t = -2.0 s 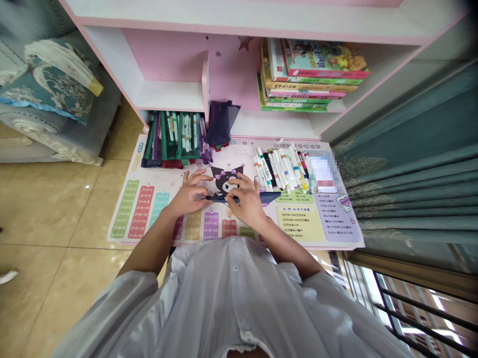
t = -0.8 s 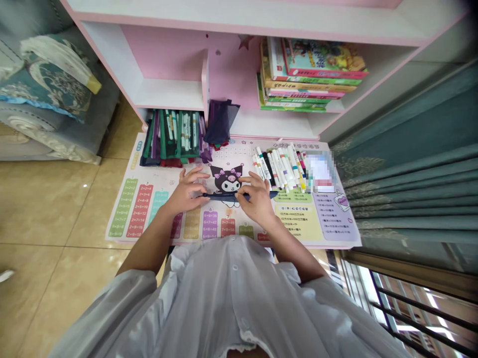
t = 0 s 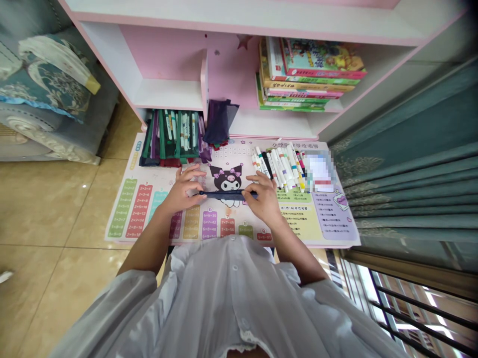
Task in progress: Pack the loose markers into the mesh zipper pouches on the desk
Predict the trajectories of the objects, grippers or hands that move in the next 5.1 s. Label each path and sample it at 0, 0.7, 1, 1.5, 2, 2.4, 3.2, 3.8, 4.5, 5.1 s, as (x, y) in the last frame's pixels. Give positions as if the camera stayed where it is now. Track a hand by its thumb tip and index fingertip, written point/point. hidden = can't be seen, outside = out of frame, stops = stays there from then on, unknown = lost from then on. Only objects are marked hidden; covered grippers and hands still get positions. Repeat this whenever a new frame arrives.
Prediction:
navy mesh zipper pouch: (235, 196) (231, 195) (229, 195) (228, 194) (227, 195) (227, 194) (227, 194) (224, 181) (222, 179) (224, 185)
left hand: (207, 195)/(200, 197) (202, 195)/(195, 198) (199, 196)/(194, 199) (197, 196)/(191, 198) (197, 196)/(190, 199) (195, 196)/(189, 199) (195, 197)/(188, 200) (193, 192)/(185, 197) (223, 203)/(215, 210) (217, 178)/(214, 186)
right hand: (245, 192)/(246, 199) (248, 191)/(249, 198) (250, 191)/(251, 197) (255, 190)/(257, 196) (257, 189)/(258, 195) (261, 188)/(262, 194) (265, 186)/(266, 192) (258, 175)/(262, 175) (226, 183)/(225, 186) (235, 175)/(236, 181)

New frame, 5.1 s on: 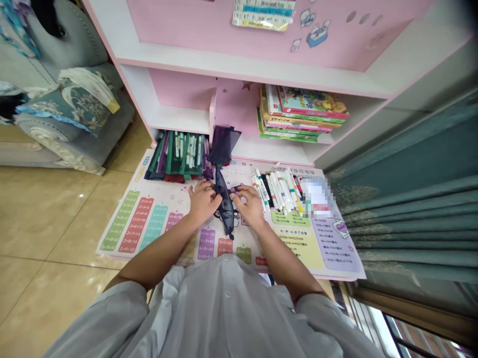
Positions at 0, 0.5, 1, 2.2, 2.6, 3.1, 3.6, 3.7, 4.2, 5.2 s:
white marker: hidden (256, 183) (254, 186) (222, 200) hidden hidden hidden hidden hidden hidden
white marker with yellow band: hidden hidden hidden hidden hidden (246, 188) (232, 186) (224, 189) (217, 204) (216, 202)
right hand: (236, 194)/(237, 200) (256, 195)/(257, 195) (253, 196)/(255, 196) (220, 212)/(223, 214) (231, 195)/(230, 198) (228, 200)/(227, 202) (232, 198)/(232, 203) (227, 203)/(228, 208) (216, 212)/(219, 215) (232, 196)/(236, 198)

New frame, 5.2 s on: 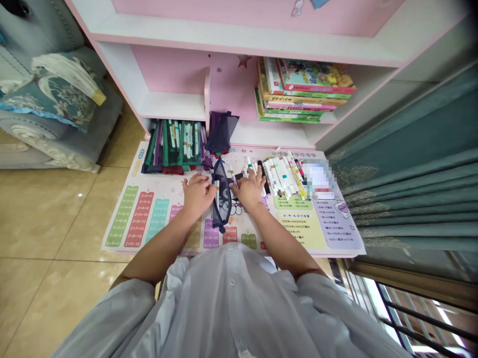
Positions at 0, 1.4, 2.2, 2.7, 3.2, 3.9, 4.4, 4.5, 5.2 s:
white marker with teal band: hidden hidden (249, 175) (220, 192) (219, 189) (218, 191) (218, 191) (218, 191) hidden
white marker with blue band: hidden hidden hidden hidden hidden (250, 171) (245, 175) (243, 172) (220, 190)
right hand: (233, 184)/(237, 186) (231, 185)/(233, 188) (245, 184)/(246, 187) (221, 195)/(222, 199) (217, 198)/(221, 201) (248, 182)/(252, 182) (244, 183)/(245, 188) (241, 183)/(242, 189) (217, 198)/(220, 202)

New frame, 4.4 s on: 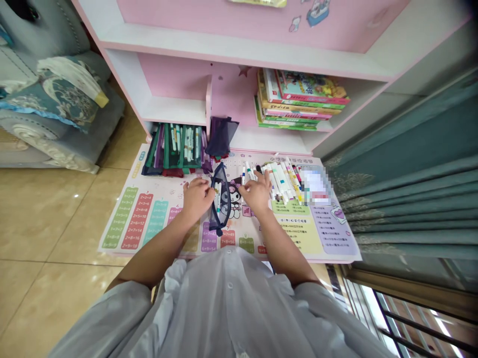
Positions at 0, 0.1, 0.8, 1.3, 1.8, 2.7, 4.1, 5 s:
white marker with blue band: (244, 179) (242, 176) (219, 193) (218, 195) (218, 195) hidden hidden hidden
white marker with teal band: hidden (250, 176) (250, 176) (250, 176) (244, 177) (217, 194) (217, 196) hidden
white marker: hidden hidden (256, 183) (256, 183) (256, 183) (256, 183) (250, 177) (220, 192)
right hand: (243, 187)/(244, 192) (240, 187)/(241, 193) (216, 202)/(219, 206) (246, 182)/(249, 181) (245, 185)/(248, 186) (218, 207)/(222, 212) (249, 186)/(249, 189) (218, 201)/(221, 205)

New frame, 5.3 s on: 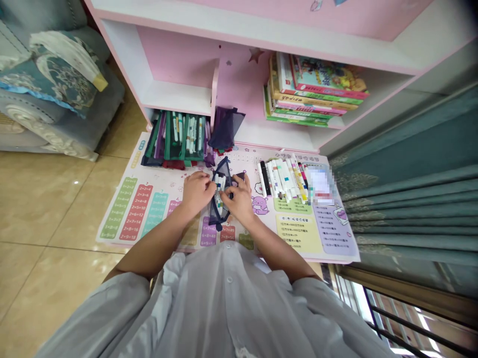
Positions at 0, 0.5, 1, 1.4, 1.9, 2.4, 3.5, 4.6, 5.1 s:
navy mesh zipper pouch: (220, 193) (221, 193) (221, 192) (221, 192) (220, 193) (221, 193) (220, 197) (212, 182) (213, 183)
plain white marker: (261, 179) (261, 179) (258, 177) (245, 181) (222, 192) (221, 192) hidden hidden hidden
left hand: (212, 182)/(213, 189) (211, 182)/(212, 190) (211, 182)/(212, 189) (211, 182)/(212, 188) (212, 183)/(213, 188) (210, 182)/(212, 188) (212, 195)/(213, 199) (237, 188)/(238, 191) (244, 193)/(242, 190)
right hand: (222, 192)/(225, 198) (252, 180)/(253, 180) (258, 183)/(259, 185) (246, 185)/(247, 190) (221, 197)/(224, 201) (237, 193)/(228, 190) (224, 196)/(225, 193) (239, 190)/(239, 189) (243, 191)/(243, 192)

